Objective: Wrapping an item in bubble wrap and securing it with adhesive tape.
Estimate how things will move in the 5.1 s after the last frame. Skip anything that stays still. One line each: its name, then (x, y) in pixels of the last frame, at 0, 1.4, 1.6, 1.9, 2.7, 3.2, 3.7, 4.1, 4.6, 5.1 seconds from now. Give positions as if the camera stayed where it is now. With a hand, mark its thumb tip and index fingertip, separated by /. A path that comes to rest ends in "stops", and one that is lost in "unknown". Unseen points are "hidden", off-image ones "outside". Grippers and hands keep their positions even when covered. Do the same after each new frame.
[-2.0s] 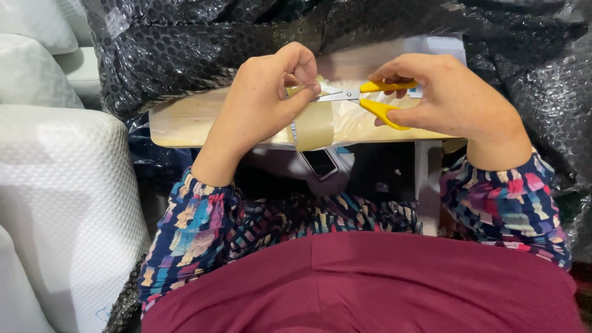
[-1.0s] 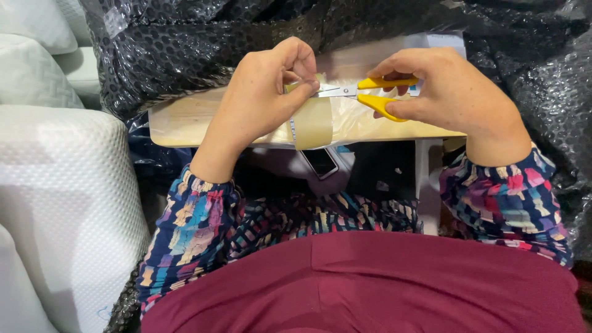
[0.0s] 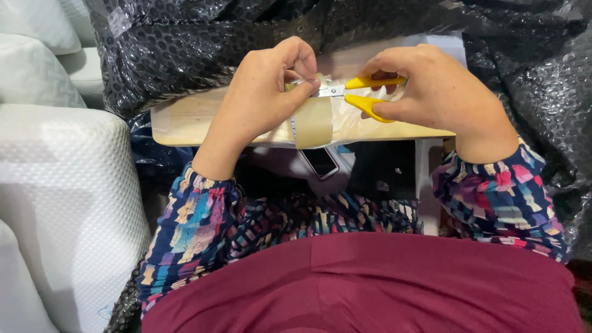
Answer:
yellow-handled scissors: (355, 93) (373, 94) (373, 98) (382, 106) stops
roll of clear packing tape: (311, 117) (305, 99) (307, 102) (306, 103) (319, 103) (380, 90) (376, 109) stops
black bubble-wrapped package: (289, 24) (289, 24) (289, 24) (289, 24) (289, 24) (289, 24) (289, 24) outside outside outside
left hand: (312, 87)/(310, 73) (314, 71)/(301, 60) (313, 73)/(301, 64) (316, 71)/(301, 62) (348, 65)/(329, 42) (402, 80)/(392, 40) (297, 53)/(285, 10) (293, 46)/(281, 3) (282, 58)/(261, 41) (280, 53)/(264, 17)
right hand: (379, 109)/(366, 78) (389, 105)/(397, 92) (390, 115)/(394, 99) (357, 85)/(357, 69) (412, 41)/(399, 37) (483, 53)/(449, 48) (322, 72)/(318, 18) (311, 28)/outside outside outside

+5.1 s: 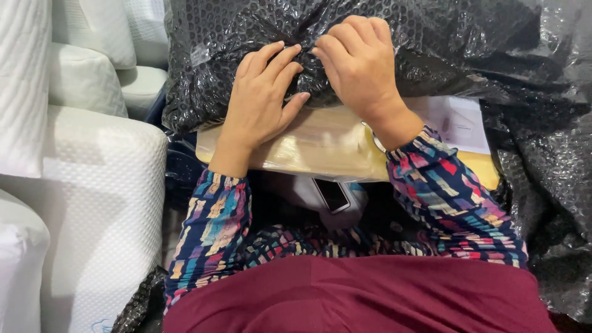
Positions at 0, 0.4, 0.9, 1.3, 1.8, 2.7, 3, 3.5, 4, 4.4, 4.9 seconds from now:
left hand: (308, 94)/(299, 67) (308, 95)/(299, 70) (309, 97)/(301, 72) (308, 98)/(301, 76) (309, 90)/(301, 57) (309, 68)/(288, 69) (307, 48)/(289, 51) (301, 44)/(281, 43) (300, 44)/(282, 42) (300, 46)/(282, 42) (292, 43)/(279, 47)
right hand: (316, 47)/(318, 44) (301, 40)/(306, 43) (303, 51)/(308, 53) (307, 62)/(307, 50) (337, 50)/(336, 30) (324, 33)/(333, 33) (332, 20)/(338, 14) (314, 31)/(319, 32) (309, 46)/(318, 43) (305, 63)/(317, 41) (316, 81)/(314, 52)

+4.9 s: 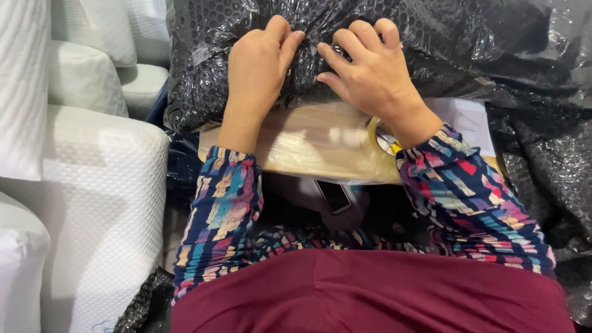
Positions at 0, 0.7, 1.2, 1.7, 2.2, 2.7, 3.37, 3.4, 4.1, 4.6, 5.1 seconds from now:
black bubble-wrapped package: (347, 39) (364, 52) (364, 52) (364, 52) (364, 52) (364, 52) (364, 52) (364, 52) (364, 52) (357, 66) (352, 72)
small piece of clear tape: hidden hidden (378, 118) (404, 126) (392, 125) (364, 122) (354, 128) (351, 123) (329, 111) (361, 65) (342, 70)
left hand: (298, 34)/(285, 38) (335, 85)/(320, 83) (382, 120)/(363, 107) (406, 128)/(383, 122) (391, 123)/(369, 125) (369, 120)/(349, 125) (356, 127)/(339, 127) (353, 124)/(338, 125) (349, 131)/(329, 64) (316, 82)/(309, 72) (317, 75)/(316, 51)
right hand: (322, 73)/(320, 44) (339, 100)/(334, 88) (383, 128)/(382, 124) (404, 138)/(408, 132) (397, 125)/(395, 128) (382, 128)/(381, 123) (359, 123)/(353, 130) (358, 119)/(351, 127) (342, 105)/(337, 106) (374, 55)/(364, 55) (344, 54)/(346, 53)

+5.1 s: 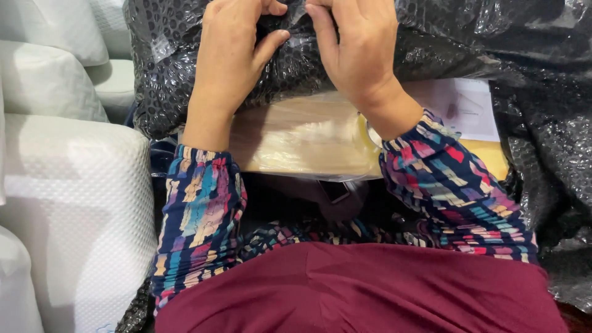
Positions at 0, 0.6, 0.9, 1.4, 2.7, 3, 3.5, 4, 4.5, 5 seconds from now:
black bubble-wrapped package: (328, 32) (321, 39) (320, 39) (324, 35) (327, 36) (338, 37) (344, 32) (346, 28) stops
small piece of clear tape: (314, 27) (291, 35) (292, 42) (293, 44) (293, 44) (293, 44) hidden hidden hidden hidden
left hand: (287, 36)/(281, 5) (285, 38)/(278, 17) (288, 39)/(281, 32) (282, 33)/(283, 34) (263, 52)/(266, 33) (238, 72)/(195, 30) (186, 43)/outside (309, 70)/(295, 17) (307, 68)/(309, 34) (301, 42)/(309, 27)
right hand: (312, 5)/(313, 1) (300, 29)/(298, 28) (308, 30)/(303, 33) (313, 39)/(303, 34) (358, 74)/(356, 42) (413, 90)/(419, 65) (448, 93)/(474, 63) (407, 47)/(406, 48) (412, 49)/(410, 50) (417, 69)/(422, 58)

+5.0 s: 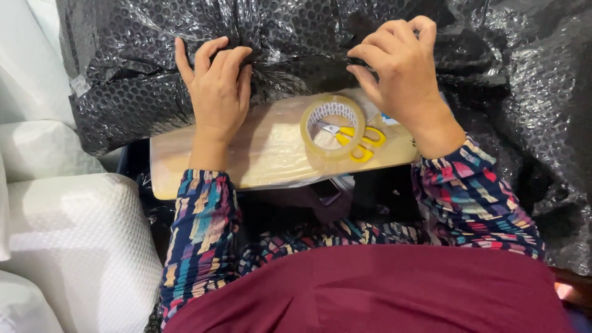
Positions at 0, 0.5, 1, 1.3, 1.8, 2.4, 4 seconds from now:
black bubble-wrapped package: (282, 43) (283, 42) (297, 54) (295, 53) (299, 50) (281, 53) (259, 66)
left hand: (247, 63)/(250, 49) (320, 77)/(320, 46) (390, 71)/(394, 62) (367, 92)/(381, 54) (352, 69)/(359, 57) (351, 51)/(354, 41) (243, 59)/(231, 64)
right hand: (354, 67)/(353, 57) (409, 92)/(411, 56) (421, 77)/(425, 60) (468, 77)/(471, 76) (368, 68)/(370, 56) (404, 95)/(403, 74) (268, 67)/(271, 66)

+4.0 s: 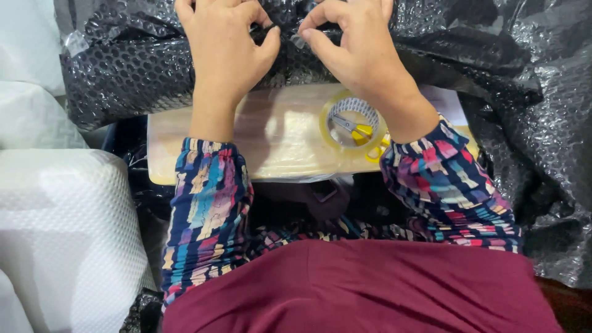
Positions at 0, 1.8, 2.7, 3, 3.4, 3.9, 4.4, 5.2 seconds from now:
black bubble-wrapped package: (291, 35) (300, 36) (309, 26) (289, 35) (294, 36) (313, 32) (309, 30) (293, 40)
left hand: (277, 25)/(262, 29) (287, 18)/(275, 21) (290, 16)/(287, 18) (397, 63)/(411, 29) (411, 61)/(415, 44) (410, 53)/(416, 44) (425, 55)/(432, 43) (321, 106)/(320, 97)

